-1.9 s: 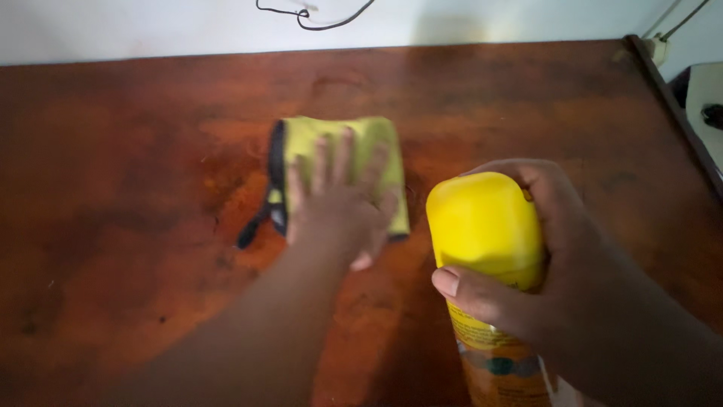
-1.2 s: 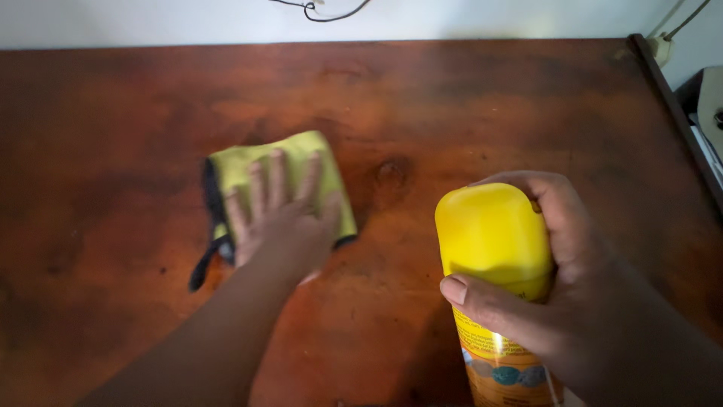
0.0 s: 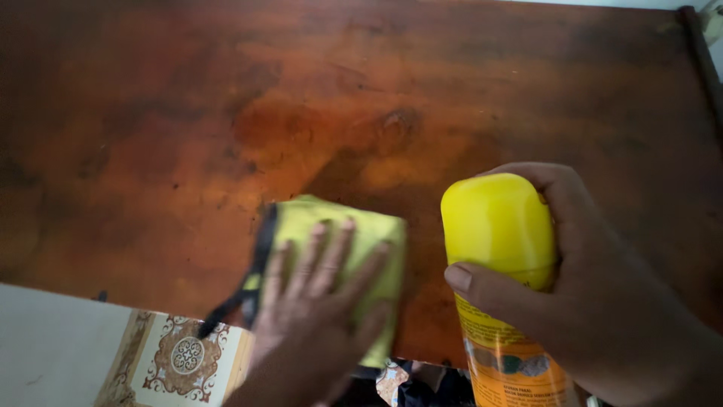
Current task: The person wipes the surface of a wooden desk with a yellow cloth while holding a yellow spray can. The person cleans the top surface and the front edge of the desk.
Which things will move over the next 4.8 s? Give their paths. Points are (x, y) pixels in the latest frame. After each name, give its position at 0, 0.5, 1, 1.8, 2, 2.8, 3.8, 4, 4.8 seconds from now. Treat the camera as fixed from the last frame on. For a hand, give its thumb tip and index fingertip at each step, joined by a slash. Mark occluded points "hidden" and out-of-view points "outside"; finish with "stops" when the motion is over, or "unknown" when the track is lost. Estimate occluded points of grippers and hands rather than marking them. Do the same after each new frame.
yellow cloth with dark trim: (330, 283) (383, 248) (280, 266) (275, 280) (349, 300) (326, 314) (431, 315) (431, 318) (388, 311)
yellow and orange spray can: (506, 296) (534, 334) (542, 366) outside outside outside outside outside outside
left hand: (391, 299)/(384, 232) (436, 256)/(426, 201) (341, 275)/(331, 213) (327, 299)/(339, 241) (387, 329)/(411, 270) (363, 315)/(368, 310) (410, 314)/(417, 297) (417, 319)/(420, 303) (385, 306)/(370, 290)
right hand: (460, 280)/(487, 203) (485, 319)/(508, 234) (496, 362)/(526, 272) outside/(532, 374) outside/(528, 402) outside outside outside/(608, 391) outside/(594, 386)

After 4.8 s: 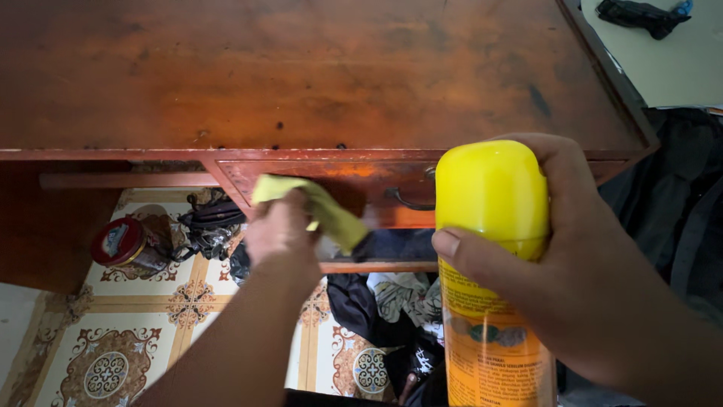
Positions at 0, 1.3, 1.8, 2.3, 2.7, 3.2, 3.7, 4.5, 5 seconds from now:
yellow cloth with dark trim: (311, 206) (354, 200) (335, 164) (267, 188) (352, 196) (337, 170) (258, 223) (284, 217) (304, 217)
yellow and orange spray can: (495, 277) (442, 283) (460, 284) (452, 271) (459, 280) (455, 297) (458, 305) (453, 299) (455, 296)
left hand: (305, 193)/(291, 191) (351, 191)/(322, 188) (348, 165)/(316, 172) (283, 189)/(260, 191) (359, 198)/(340, 201) (340, 178)/(325, 178) (244, 206)/(229, 199) (270, 196)/(259, 188) (283, 198)/(260, 190)
right hand: (454, 248)/(487, 170) (409, 236)/(449, 175) (443, 237)/(494, 189) (436, 228)/(487, 181) (441, 236)/(489, 189) (439, 252)/(487, 205) (440, 268)/(480, 220) (428, 269)/(468, 216) (429, 271)/(467, 214)

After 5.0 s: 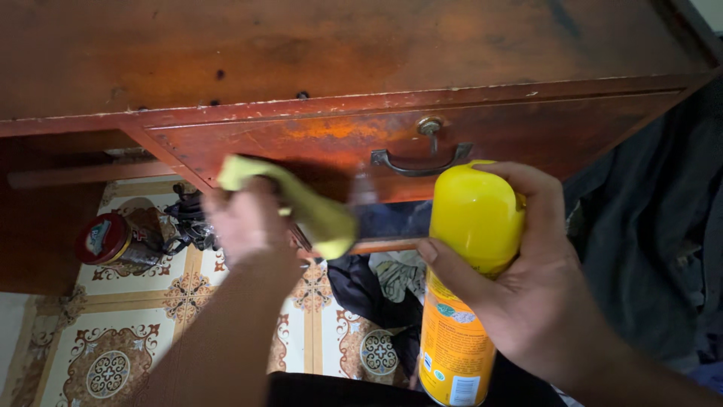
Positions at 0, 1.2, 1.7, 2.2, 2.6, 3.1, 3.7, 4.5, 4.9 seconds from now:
yellow cloth with dark trim: (289, 199) (364, 184) (274, 211) (362, 186) (320, 158) (218, 175) (284, 197) (322, 273) (271, 261)
yellow and orange spray can: (467, 283) (465, 285) (479, 298) (508, 292) (549, 305) (616, 319) (652, 297) (585, 362) outside
left hand: (261, 179)/(236, 172) (333, 178)/(315, 176) (223, 187)/(243, 169) (310, 156)/(317, 150) (273, 122)/(276, 118) (154, 137)/(175, 130) (233, 171)/(249, 164) (218, 188)/(298, 180) (198, 149)/(289, 162)
right hand: (433, 254)/(478, 181) (433, 254)/(477, 184) (449, 263)/(496, 193) (463, 259)/(510, 165) (484, 261)/(540, 148) (534, 271)/(597, 143) (568, 235)/(634, 111) (511, 280)/(574, 152) (419, 378)/(465, 195)

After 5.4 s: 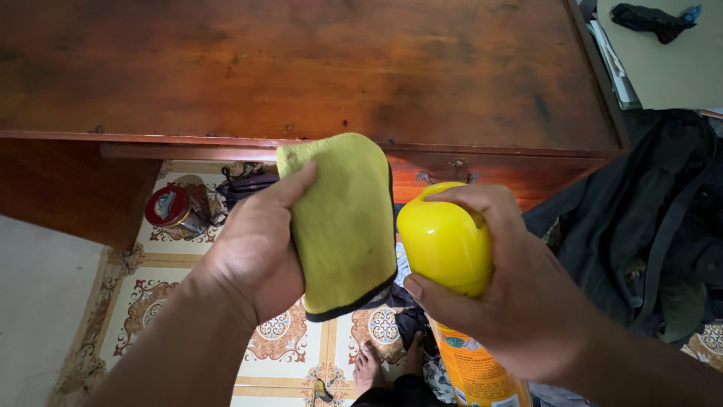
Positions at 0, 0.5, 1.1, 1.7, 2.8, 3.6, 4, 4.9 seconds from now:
yellow cloth with dark trim: (341, 224) (341, 215) (396, 239) (470, 222) (456, 194) (486, 185) (535, 180) (540, 189)
yellow and orange spray can: (461, 303) (451, 297) (490, 319) (637, 290) (608, 265) (591, 246) (594, 252) (590, 256)
left hand: (307, 161)/(354, 172) (307, 155)/(356, 165) (362, 178)/(410, 185) (430, 202)/(455, 193) (467, 191)/(447, 177) (493, 180)/(487, 178) (556, 189)/(545, 185) (561, 195)/(547, 184)
right hand: (413, 286)/(441, 204) (404, 282)/(428, 202) (451, 309)/(475, 226) (599, 262)/(637, 197) (585, 247)/(619, 200) (573, 222)/(613, 180) (576, 233)/(613, 192) (574, 239)/(617, 199)

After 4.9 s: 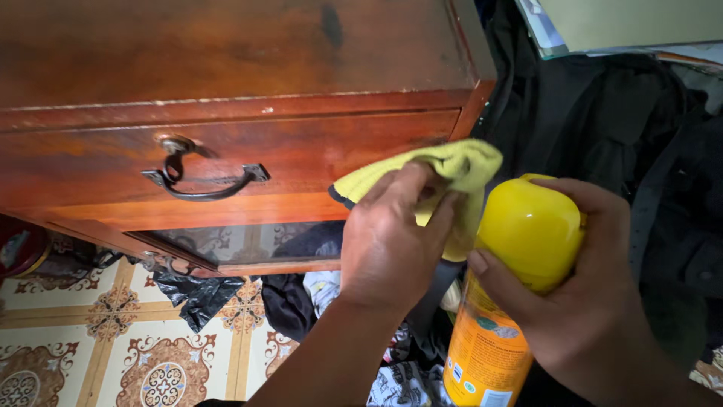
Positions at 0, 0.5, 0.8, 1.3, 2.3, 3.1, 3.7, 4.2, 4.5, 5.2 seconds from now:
yellow cloth with dark trim: (424, 187) (283, 214) (399, 151) (313, 220) (313, 188) (332, 199) (344, 215) (345, 189) (290, 225) (159, 186)
yellow and orange spray can: (508, 296) (492, 298) (497, 313) (496, 309) (476, 253) (505, 295) (498, 309) (469, 308) (459, 305) (376, 305)
left hand: (455, 194)/(434, 177) (323, 215)/(308, 207) (428, 173)/(404, 167) (346, 221)/(324, 206) (364, 210)/(319, 165) (366, 218)/(340, 172) (363, 258)/(344, 206) (376, 236)/(331, 181) (315, 257)/(285, 206) (161, 200)/(143, 187)
right hand: (482, 266)/(540, 193) (466, 267)/(518, 200) (473, 286)/(522, 215) (470, 276)/(523, 209) (444, 216)/(502, 141) (475, 260)/(529, 191) (473, 275)/(522, 207) (440, 275)/(493, 202) (431, 271)/(483, 201) (344, 276)/(388, 191)

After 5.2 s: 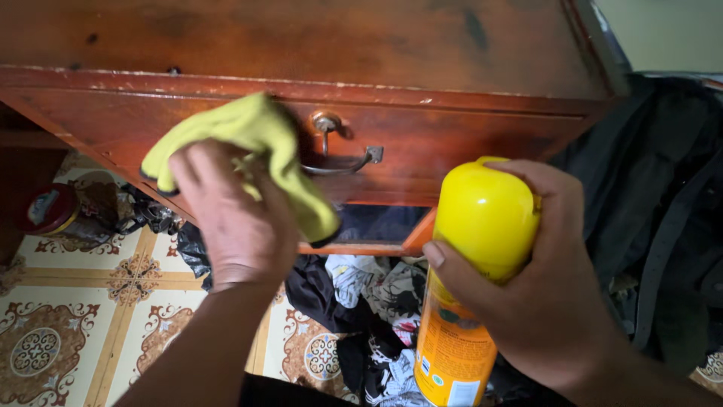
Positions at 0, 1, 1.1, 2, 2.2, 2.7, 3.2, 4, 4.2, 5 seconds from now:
yellow cloth with dark trim: (243, 158) (115, 131) (115, 94) (324, 70) (452, 99) (235, 91) (146, 100) (57, 98) (171, 101) (150, 60)
yellow and orange spray can: (472, 285) (479, 293) (487, 295) (701, 286) outside (648, 289) (500, 300) (185, 382) (102, 335) (101, 48)
left hand: (241, 172)/(230, 158) (123, 122)/(85, 103) (128, 114)/(109, 86) (405, 76)/(386, 26) (512, 121)/(500, 61) (314, 81)/(296, 35) (206, 105)/(207, 56) (131, 95)/(134, 45) (218, 116)/(232, 64) (189, 53)/(206, 13)
right hand: (439, 257)/(492, 184) (445, 262)/(501, 187) (451, 266)/(509, 187) (622, 257)/(701, 133) (652, 242)/outside (564, 238)/(663, 93) (422, 246)/(512, 83) (171, 281)/(267, 54) (96, 237)/(170, 5) (55, 28)/outside

